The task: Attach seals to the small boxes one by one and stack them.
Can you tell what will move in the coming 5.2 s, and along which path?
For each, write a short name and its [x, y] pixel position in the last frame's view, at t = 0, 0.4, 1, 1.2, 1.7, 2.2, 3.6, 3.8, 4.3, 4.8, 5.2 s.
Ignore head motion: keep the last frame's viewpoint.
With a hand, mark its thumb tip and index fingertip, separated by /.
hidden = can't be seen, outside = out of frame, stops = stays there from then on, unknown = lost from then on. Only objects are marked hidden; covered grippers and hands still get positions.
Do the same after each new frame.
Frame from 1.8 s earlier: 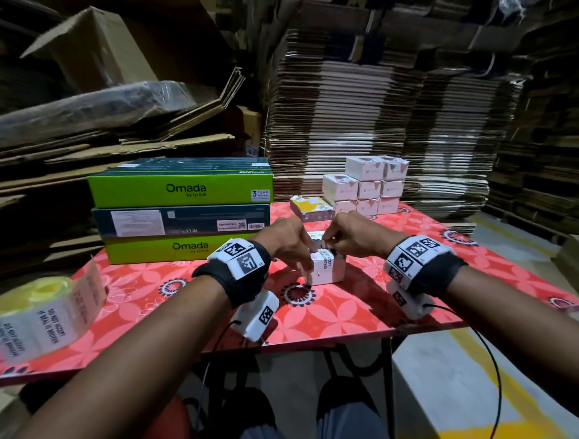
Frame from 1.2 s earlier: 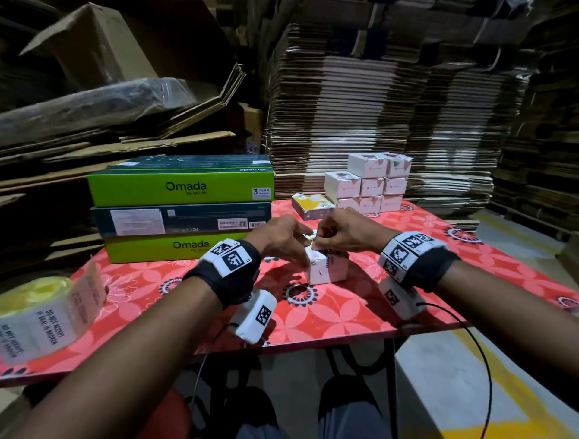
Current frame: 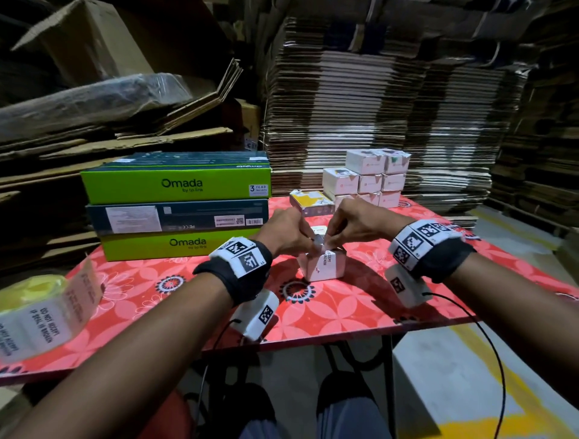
small white charger box: [322, 260] [321, 260] [322, 260] [322, 260] [323, 260] [320, 255] [177, 275] [169, 274] [161, 271] [150, 271] [146, 270]
left hand: [321, 249]/[313, 244] [309, 243]/[311, 240] [325, 270]/[314, 247] [325, 271]/[315, 244] [312, 270]/[315, 241] [314, 263]/[309, 232] [130, 279]/[133, 265] [121, 278]/[119, 268] [110, 275]/[120, 266] [98, 264]/[101, 262] [94, 269]/[101, 262]
right hand: [327, 247]/[327, 244] [326, 237]/[331, 240] [327, 266]/[334, 249] [328, 268]/[335, 249] [343, 268]/[332, 249] [335, 263]/[327, 233] [166, 283]/[203, 261] [152, 286]/[184, 265] [150, 278]/[163, 253] [141, 276]/[152, 250] [139, 275]/[147, 253]

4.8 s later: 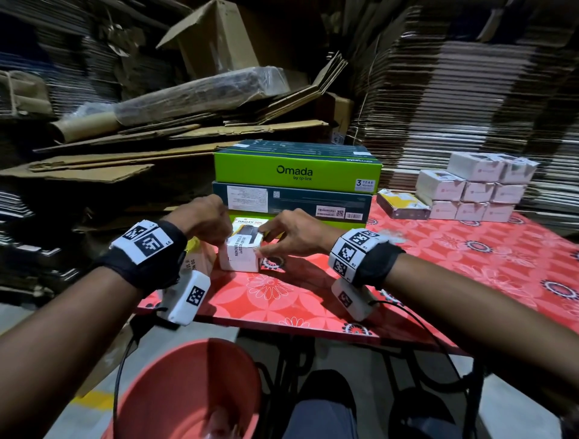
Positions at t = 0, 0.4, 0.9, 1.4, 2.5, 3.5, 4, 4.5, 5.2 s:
small white charger box: [441, 185] [441, 185] [441, 185] [441, 185] [445, 185] [441, 188] [440, 199] [431, 235] [419, 265]
clear seal sticker: hidden hidden hidden hidden [452, 175] [450, 181] [453, 191] [445, 223] [433, 258]
left hand: [222, 233]/[222, 232] [220, 237]/[222, 231] [242, 223]/[249, 216] [339, 230]/[339, 220] [449, 204]/[440, 178] [439, 199]/[436, 184] [436, 201]/[431, 187] [425, 234]/[419, 222] [415, 263]/[408, 254]
right hand: [257, 249]/[262, 228] [255, 248]/[259, 230] [273, 249]/[273, 231] [391, 235]/[394, 234] [448, 201]/[458, 176] [446, 195]/[455, 178] [451, 205]/[458, 187] [447, 242]/[449, 219] [437, 277]/[439, 253]

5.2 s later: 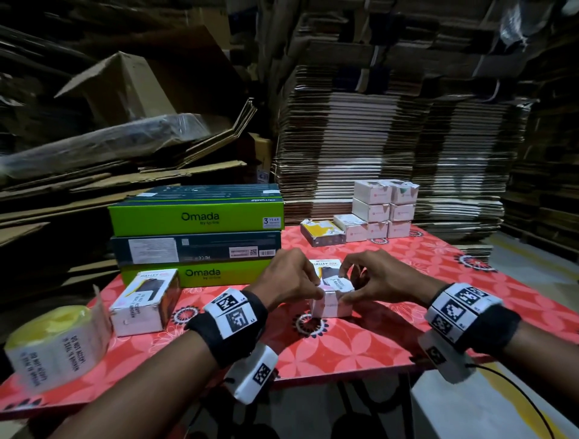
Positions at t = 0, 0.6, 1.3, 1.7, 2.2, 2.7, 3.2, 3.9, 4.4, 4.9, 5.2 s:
clear seal sticker: [337, 284] [333, 285] [330, 284] [332, 282] [338, 280] [331, 281] [330, 278] [338, 275] [344, 270] [344, 254] [333, 255]
left hand: [321, 292]/[315, 284] [320, 301]/[326, 271] [322, 299]/[330, 273] [331, 286]/[331, 272] [327, 285]/[330, 272] [319, 287]/[325, 267] [320, 288]/[327, 270] [321, 287]/[326, 267] [321, 287]/[325, 265] [320, 275]/[321, 253] [333, 260]/[327, 248]
right hand: [341, 302]/[342, 278] [339, 297]/[334, 284] [339, 288]/[339, 286] [343, 288]/[338, 284] [345, 284]/[350, 284] [335, 280]/[328, 279] [331, 280]/[336, 280] [339, 270]/[340, 275] [346, 263]/[345, 269] [344, 246]/[344, 253] [336, 245]/[331, 250]

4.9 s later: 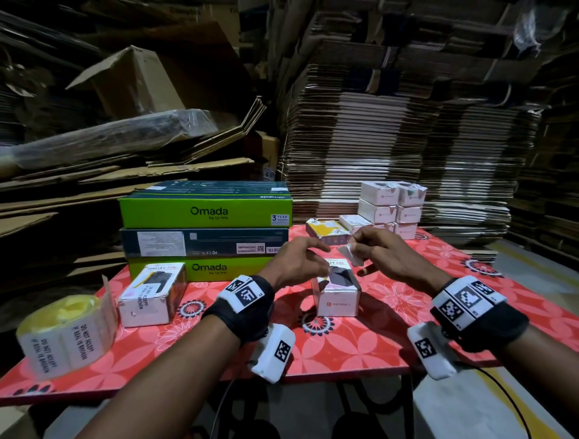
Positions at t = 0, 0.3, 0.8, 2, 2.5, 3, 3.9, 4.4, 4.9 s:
clear seal sticker: [352, 253] [341, 254] [335, 246] [336, 248] [340, 250] [344, 255] [349, 265] [348, 272] [348, 279]
left hand: [327, 273]/[329, 252] [341, 259]/[335, 247] [329, 245]/[330, 251] [339, 251]/[339, 249] [335, 250]/[337, 249] [335, 257]/[338, 250] [330, 295]/[330, 266] [340, 298]/[341, 267] [338, 296]/[345, 271]
right hand: [353, 246]/[352, 252] [345, 244]/[340, 249] [343, 236]/[343, 243] [344, 246]/[341, 239] [350, 240]/[342, 238] [348, 259]/[342, 247] [352, 269]/[350, 264] [354, 279]/[355, 275] [350, 283]/[352, 279]

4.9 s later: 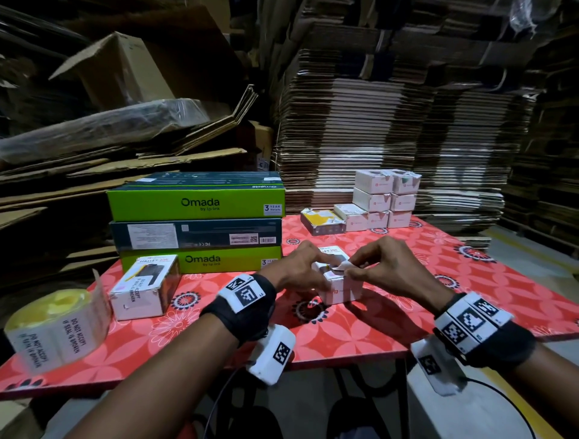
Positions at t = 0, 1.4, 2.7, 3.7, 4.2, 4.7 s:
clear seal sticker: [341, 268] [337, 276] [334, 278] [337, 277] [337, 277] [341, 279]
left hand: [332, 285]/[338, 259] [329, 285]/[341, 263] [329, 295]/[339, 263] [331, 298]/[341, 264] [338, 292]/[343, 265] [332, 284]/[341, 269]
right hand: [344, 271]/[345, 268] [356, 283]/[344, 279] [347, 276]/[342, 272] [355, 281]/[347, 273] [358, 283]/[349, 274] [356, 286]/[351, 274]

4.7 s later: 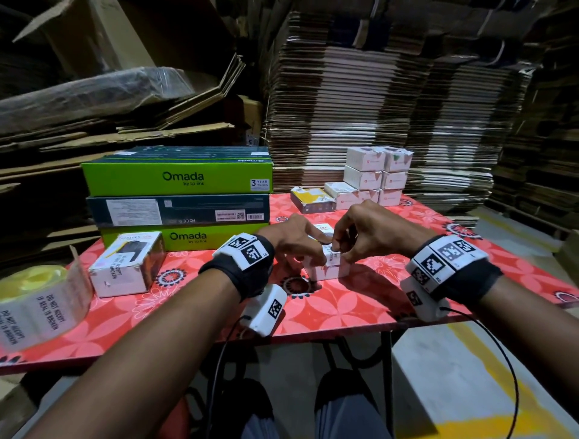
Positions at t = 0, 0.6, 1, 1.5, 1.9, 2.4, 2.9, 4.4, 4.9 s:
left hand: [319, 260]/[330, 245] [324, 264]/[329, 243] [324, 261]/[327, 244] [328, 262]/[324, 246] [318, 275]/[327, 246] [314, 274]/[327, 242] [314, 274]/[328, 243] [322, 268]/[323, 234] [315, 267]/[314, 238]
right hand: [344, 261]/[339, 249] [342, 263]/[342, 249] [344, 264]/[341, 250] [341, 265]/[339, 250] [334, 263]/[340, 250] [330, 264]/[336, 249] [325, 265]/[337, 248] [333, 244]/[330, 248] [334, 235]/[325, 238]

